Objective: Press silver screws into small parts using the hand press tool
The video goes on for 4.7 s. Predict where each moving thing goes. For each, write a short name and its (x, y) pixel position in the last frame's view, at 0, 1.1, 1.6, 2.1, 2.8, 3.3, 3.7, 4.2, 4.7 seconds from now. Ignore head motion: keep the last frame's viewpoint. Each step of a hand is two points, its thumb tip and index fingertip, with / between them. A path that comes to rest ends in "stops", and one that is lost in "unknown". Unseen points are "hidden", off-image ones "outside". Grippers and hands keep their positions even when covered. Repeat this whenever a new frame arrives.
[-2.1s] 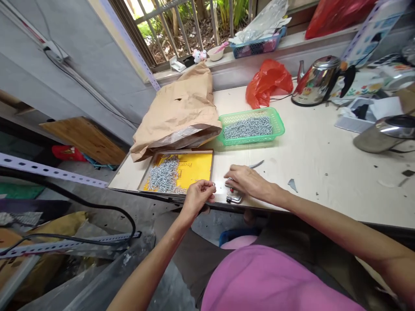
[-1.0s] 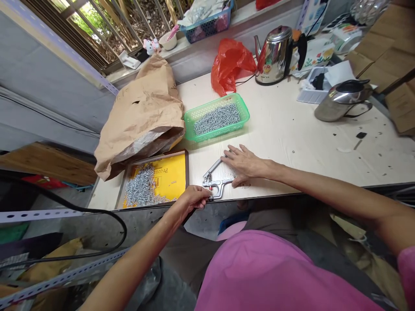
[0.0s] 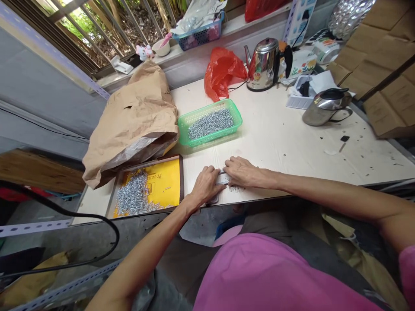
silver hand press pliers: (222, 179) (213, 187) (212, 188) (209, 188) (212, 184) (212, 184) (213, 183) (213, 182) (221, 179)
left hand: (224, 185)/(221, 175) (229, 197)/(236, 186) (203, 191)/(208, 181) (166, 192)/(169, 193) (205, 191)/(198, 196) (209, 193)/(200, 198) (208, 194)/(201, 199) (208, 194)/(203, 198) (222, 187)/(221, 170)
right hand: (229, 183)/(229, 174) (203, 190)/(206, 193) (180, 144)/(175, 142) (219, 194)/(212, 180) (226, 192)/(224, 173) (225, 190)/(223, 170) (225, 190)/(225, 172) (223, 187)/(219, 168) (223, 185)/(222, 173)

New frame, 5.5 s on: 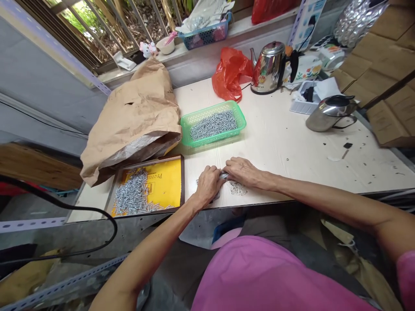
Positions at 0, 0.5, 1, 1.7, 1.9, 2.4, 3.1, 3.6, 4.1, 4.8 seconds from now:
silver hand press pliers: (223, 177) (215, 184) stops
left hand: (225, 179)/(222, 177) (239, 195)/(240, 184) (240, 200)/(240, 192) (146, 195)/(146, 197) (153, 192)/(154, 195) (155, 202)/(156, 202) (162, 203)/(159, 205) (158, 202)/(159, 200) (182, 191)/(182, 191) (205, 195)/(204, 202)
right hand: (227, 176)/(228, 173) (222, 160)/(223, 161) (201, 197)/(204, 199) (205, 154)/(204, 151) (180, 176)/(181, 178) (154, 197)/(155, 201) (159, 200)/(157, 203) (164, 192)/(160, 193) (189, 175)/(184, 177) (222, 190)/(217, 185)

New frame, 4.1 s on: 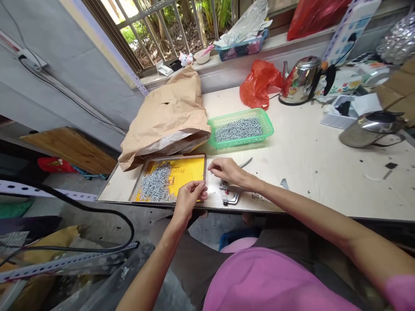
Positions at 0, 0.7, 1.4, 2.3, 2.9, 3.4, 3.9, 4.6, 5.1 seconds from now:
silver hand press pliers: (233, 187) (235, 186) (236, 185) (236, 185) (245, 182) (245, 183) (236, 182) (231, 187) (235, 184)
left hand: (207, 183)/(205, 185) (226, 193)/(224, 199) (230, 193)/(225, 200) (232, 196)/(225, 200) (243, 191)/(244, 177) (247, 187)/(246, 187) (250, 195)/(260, 187) (205, 197)/(209, 193) (177, 178)/(180, 180)
right hand: (213, 170)/(208, 171) (244, 190)/(238, 184) (254, 188)/(252, 190) (251, 193)/(241, 165) (251, 188)/(251, 179) (251, 185)/(252, 186) (250, 163)/(250, 165) (218, 192)/(222, 193) (234, 141)/(229, 138)

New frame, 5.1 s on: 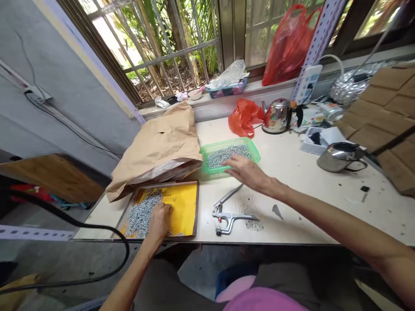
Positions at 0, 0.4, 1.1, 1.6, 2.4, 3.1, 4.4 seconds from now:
silver hand press pliers: (231, 215) (233, 213) (232, 212) (233, 212) (236, 210) (240, 207) (232, 218)
left hand: (171, 208)/(174, 211) (227, 218)/(225, 223) (225, 222)/(220, 229) (230, 222)/(222, 229) (234, 219)/(233, 204) (241, 211)/(239, 209) (184, 209)/(186, 207)
right hand: (227, 170)/(222, 167) (247, 217)/(247, 219) (247, 215)/(246, 217) (245, 223)/(237, 199) (245, 217)/(243, 204) (246, 207)/(247, 208) (220, 159)/(219, 159)

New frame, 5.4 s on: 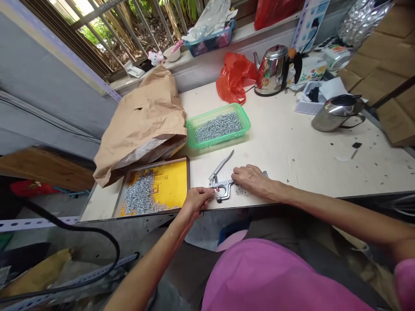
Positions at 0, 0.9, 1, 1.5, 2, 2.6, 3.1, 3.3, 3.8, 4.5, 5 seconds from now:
silver hand press pliers: (225, 181) (226, 180) (226, 180) (226, 179) (232, 175) (231, 174) (223, 185) (222, 187) (221, 189) (225, 183) (225, 183)
left hand: (220, 190)/(215, 196) (223, 192)/(217, 198) (223, 192)/(217, 199) (223, 185)/(218, 179) (233, 182)/(229, 175) (232, 179)/(231, 175) (247, 194)/(248, 187) (252, 215)/(254, 209) (152, 196)/(157, 198) (214, 189)/(213, 195) (218, 192)/(212, 198)
right hand: (237, 179)/(238, 184) (235, 185)/(228, 167) (237, 185)/(225, 162) (235, 182)/(233, 171) (238, 181)/(236, 173) (234, 177)/(237, 171) (219, 182)/(220, 184) (210, 195)/(214, 195) (197, 148)/(198, 151) (236, 185)/(235, 187) (235, 186)/(234, 187)

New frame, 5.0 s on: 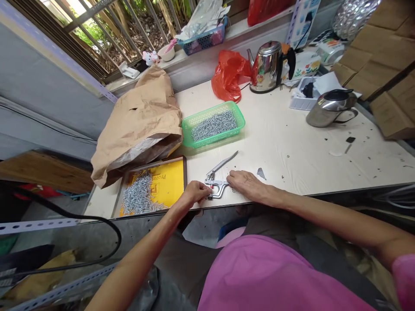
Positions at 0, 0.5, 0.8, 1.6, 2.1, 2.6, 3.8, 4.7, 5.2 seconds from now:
silver hand press pliers: (220, 181) (221, 182) (220, 181) (230, 176) (219, 183) (217, 188) (219, 190) (219, 187) (221, 186)
left hand: (214, 190)/(208, 197) (217, 192)/(209, 199) (214, 187)/(210, 190) (230, 183)/(227, 179) (238, 196)/(241, 185) (238, 202)/(238, 189) (167, 190)/(169, 184) (198, 190)/(197, 194) (211, 195)/(208, 201)
right hand: (231, 184)/(230, 185) (232, 186)/(226, 166) (232, 183)/(225, 172) (234, 181)/(236, 176) (219, 171)/(219, 171) (189, 189)/(192, 191) (230, 172)/(224, 163) (229, 190)/(229, 190) (230, 189)/(231, 189)

